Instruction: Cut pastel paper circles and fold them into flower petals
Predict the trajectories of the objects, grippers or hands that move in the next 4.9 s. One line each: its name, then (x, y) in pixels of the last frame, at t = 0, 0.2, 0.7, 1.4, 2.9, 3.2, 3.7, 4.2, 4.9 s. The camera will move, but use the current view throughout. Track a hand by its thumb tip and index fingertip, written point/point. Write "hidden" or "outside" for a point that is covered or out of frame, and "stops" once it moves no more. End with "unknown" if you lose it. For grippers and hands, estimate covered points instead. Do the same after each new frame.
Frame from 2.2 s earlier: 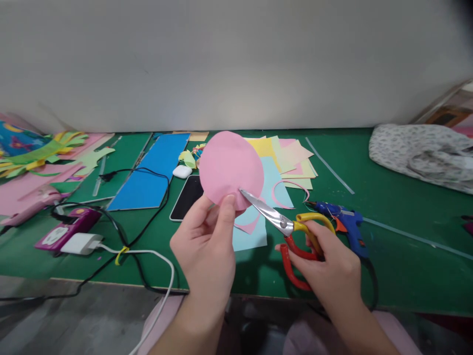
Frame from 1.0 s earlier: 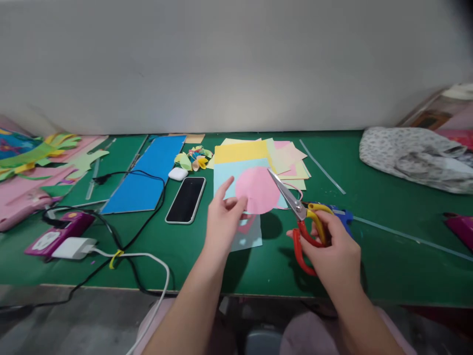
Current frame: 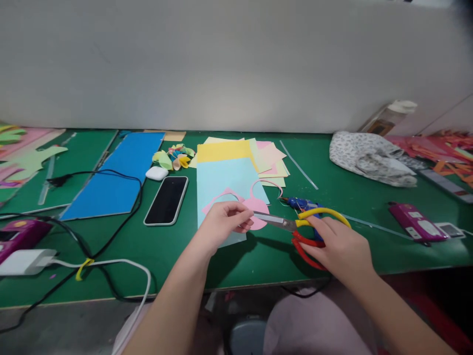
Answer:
scissors with red and yellow handles: (294, 224) (304, 223) (305, 184) (272, 198) (252, 203) (261, 199) (263, 198) (267, 196) (287, 190)
small light blue paper circle: hidden hidden hidden hidden hidden (208, 201) (211, 195) (195, 187) (257, 208)
pink paper offcut with round hole: (224, 195) (224, 195) (220, 202) (226, 209) (219, 210) (219, 211) (221, 212) (209, 202) (209, 202)
left hand: (255, 210)/(251, 219) (250, 216)/(249, 226) (235, 220)/(239, 216) (220, 208)/(216, 188) (207, 194)/(205, 191) (207, 192)/(204, 192) (203, 187)/(206, 194) (189, 186)/(181, 171) (248, 202)/(238, 188)
right hand: (302, 235)/(308, 220) (310, 233)/(316, 218) (288, 201)/(307, 186) (273, 210)/(276, 197) (255, 219)/(256, 203) (260, 216)/(263, 200) (261, 215)/(266, 199) (263, 214)/(269, 198) (267, 208)/(275, 198)

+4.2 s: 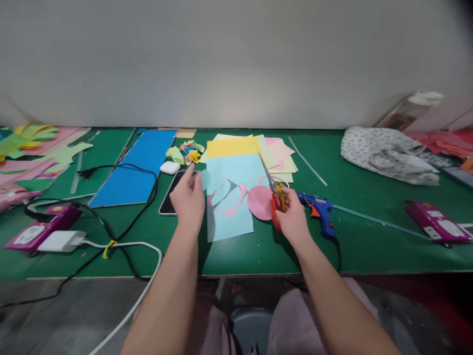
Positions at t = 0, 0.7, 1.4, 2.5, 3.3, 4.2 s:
scissors with red and yellow handles: (274, 189) (294, 183) (288, 185) (291, 185) (290, 186) (264, 198)
pink paper circle: (261, 202) (270, 199) (266, 203) (268, 206) (270, 206) (229, 187)
small light blue paper circle: (205, 179) (264, 199) (260, 202) (263, 204) (264, 207) (230, 186)
left hand: (199, 177)/(192, 164) (255, 193)/(245, 181) (261, 198)/(244, 180) (265, 200)/(255, 185) (267, 204)/(260, 188) (230, 182)/(211, 169)
right hand: (270, 206)/(276, 191) (274, 200)/(282, 191) (271, 202)/(282, 192) (273, 204)/(285, 191) (271, 205)/(283, 192) (264, 214)/(268, 201)

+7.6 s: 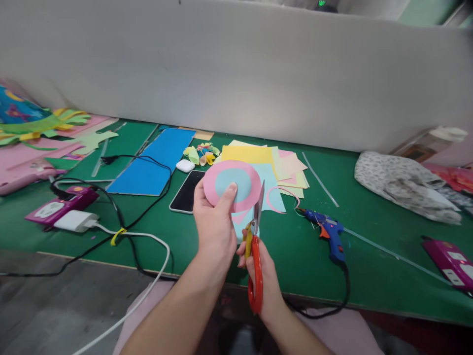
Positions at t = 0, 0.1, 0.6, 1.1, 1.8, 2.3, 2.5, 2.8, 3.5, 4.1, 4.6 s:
scissors with red and yellow handles: (255, 235) (255, 235) (256, 235) (254, 235) (251, 236) (254, 234) (257, 232) (257, 233) (258, 235) (265, 235) (265, 234)
pink paper circle: (232, 186) (233, 187) (232, 187) (228, 184) (219, 180) (225, 185) (230, 187) (228, 187) (220, 187) (232, 196) (233, 196)
small light blue paper circle: (233, 185) (233, 186) (233, 186) (228, 183) (220, 180) (226, 184) (231, 187) (230, 186) (222, 188) (235, 196) (236, 196)
left hand: (239, 184)/(217, 177) (240, 184)/(218, 177) (239, 184)/(218, 177) (233, 182)/(207, 172) (223, 179)/(197, 162) (231, 182)/(205, 162) (236, 187)/(211, 164) (235, 186)/(210, 164) (226, 186)/(204, 161) (238, 196)/(222, 167) (238, 196)/(223, 168)
right hand: (250, 249)/(242, 234) (251, 249)/(242, 234) (251, 249)/(242, 235) (249, 249)/(241, 237) (238, 255)/(242, 243) (249, 253)/(240, 236) (255, 251)/(243, 236) (253, 249)/(244, 238) (252, 253)/(248, 246) (264, 256)/(250, 240) (267, 255)/(251, 238)

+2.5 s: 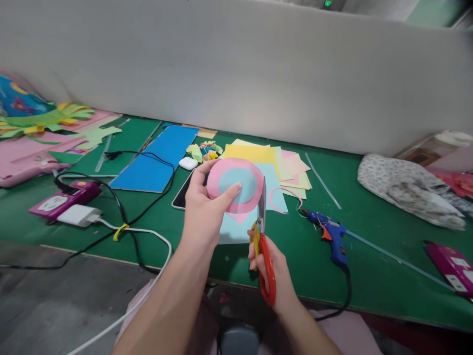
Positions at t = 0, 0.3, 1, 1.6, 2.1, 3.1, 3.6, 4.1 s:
scissors with red and yellow handles: (261, 232) (261, 232) (262, 235) (269, 235) (269, 234) (272, 236) (277, 241) (282, 243)
pink paper circle: (236, 185) (234, 186) (226, 186) (238, 194) (239, 194) (237, 198) (238, 201) (241, 204)
small light blue paper circle: (237, 185) (236, 185) (228, 186) (241, 194) (241, 194) (239, 198) (242, 201) (245, 204)
left hand: (242, 186)/(217, 162) (242, 185)/(216, 161) (232, 185)/(211, 159) (243, 195)/(228, 165) (243, 195)/(229, 166) (244, 197)/(230, 167) (246, 200)/(233, 170) (248, 202)/(237, 173)
right hand: (260, 250)/(246, 235) (258, 249)/(247, 237) (257, 253)/(252, 245) (269, 255)/(253, 240) (272, 255)/(254, 238) (276, 258)/(259, 244) (282, 268)/(265, 252) (285, 268)/(271, 255)

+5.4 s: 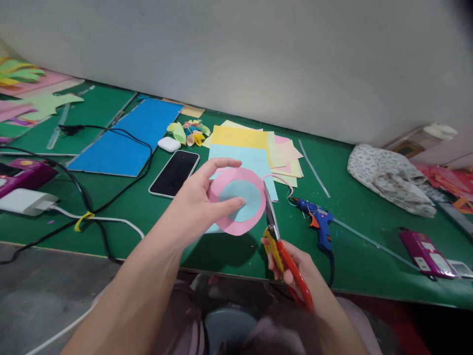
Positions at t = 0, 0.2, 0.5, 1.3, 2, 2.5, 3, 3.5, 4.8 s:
scissors with red and yellow handles: (275, 235) (275, 235) (275, 236) (281, 243) (296, 251) (310, 213) (333, 218) (263, 228) (278, 232)
pink paper circle: (237, 200) (237, 200) (235, 200) (234, 206) (237, 210) (264, 232) (273, 214) (225, 169) (252, 188)
small light blue paper circle: (240, 201) (240, 201) (238, 201) (237, 207) (238, 211) (264, 234) (273, 217) (227, 172) (256, 192)
left hand: (246, 199)/(238, 166) (246, 198)/(237, 164) (245, 199)/(237, 164) (243, 205)/(239, 170) (241, 210)/(243, 177) (265, 235)/(278, 205) (276, 218)/(267, 183) (230, 171)/(202, 147) (257, 191)/(231, 164)
right hand: (286, 274)/(259, 244) (280, 270)/(260, 247) (286, 269)/(262, 249) (276, 269)/(270, 254) (300, 280)/(290, 261) (275, 231)/(290, 226) (286, 218)/(303, 222) (247, 247)/(253, 232) (281, 277)/(260, 217)

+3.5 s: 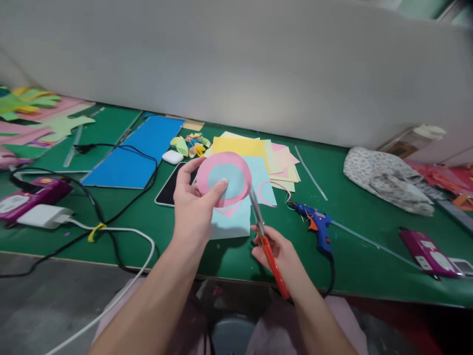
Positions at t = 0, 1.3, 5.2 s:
scissors with red and yellow handles: (262, 232) (275, 234) (272, 235)
pink paper circle: (224, 178) (248, 195) (235, 193)
small light blue paper circle: (226, 181) (251, 198) (237, 195)
left hand: (229, 181)/(203, 161) (252, 198)/(228, 174) (239, 195)/(223, 166)
right hand: (247, 250)/(252, 236) (277, 274)/(258, 221) (269, 271)/(258, 236)

